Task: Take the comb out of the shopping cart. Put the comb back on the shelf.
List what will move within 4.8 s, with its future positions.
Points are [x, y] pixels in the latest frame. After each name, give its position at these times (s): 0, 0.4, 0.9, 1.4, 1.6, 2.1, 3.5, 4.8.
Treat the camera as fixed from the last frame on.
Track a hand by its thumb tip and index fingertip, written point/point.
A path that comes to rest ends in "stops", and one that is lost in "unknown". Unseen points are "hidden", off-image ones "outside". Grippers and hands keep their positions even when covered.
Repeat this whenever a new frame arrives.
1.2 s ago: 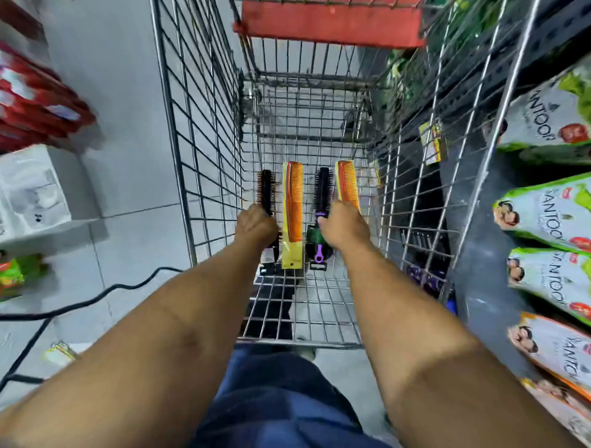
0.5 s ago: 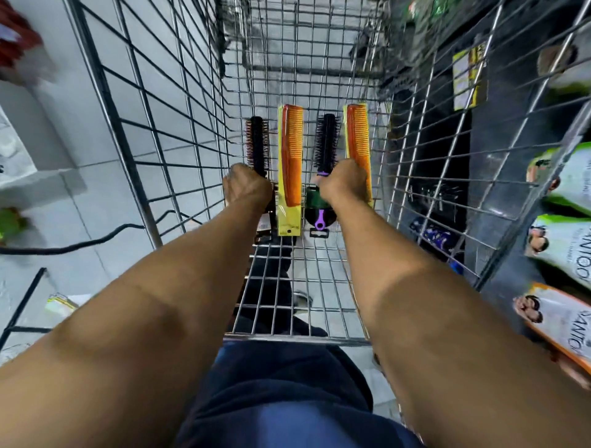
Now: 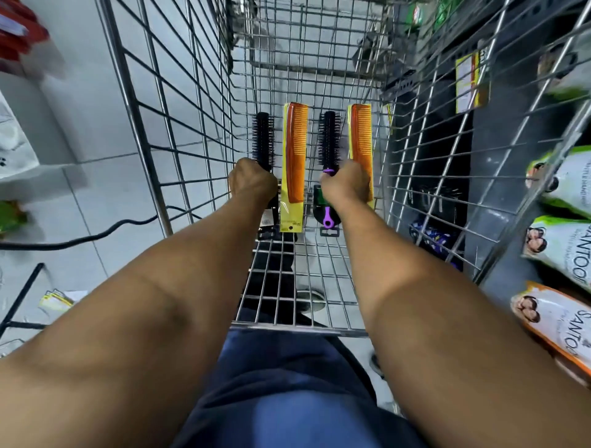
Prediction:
round black hairbrush with white label: [265, 169] [271, 174] [328, 224] hidden hidden hidden outside hidden
round black hairbrush with purple handle and green band: [329, 171] [352, 175] [490, 263] hidden hidden outside outside hidden
left hand: [258, 182]/[260, 180] [277, 181]/[267, 182] [357, 217]/[347, 214] unknown
right hand: [327, 174]/[334, 170] [345, 172]/[348, 174] [482, 239]/[499, 265] unknown

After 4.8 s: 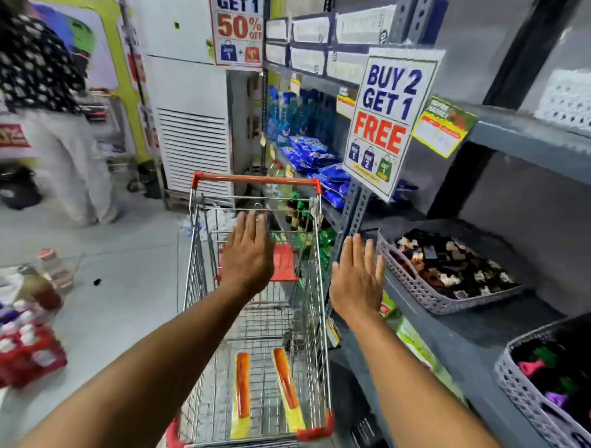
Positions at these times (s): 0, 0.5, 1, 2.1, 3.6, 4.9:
orange comb in yellow packet: [242, 394] [242, 394] [241, 381] [242, 382] [364, 320] outside
orange comb in yellow packet: [287, 389] [287, 389] [284, 381] [284, 384] [407, 347] outside
left hand: [269, 238]/[259, 213] [233, 302]/[221, 285] [234, 385]/[230, 385] [245, 394]/[237, 392] [357, 311]/[368, 312] outside
right hand: [338, 261]/[353, 235] [275, 308]/[285, 287] [287, 377]/[294, 371] [290, 382]/[290, 381] [417, 335]/[416, 326] outside

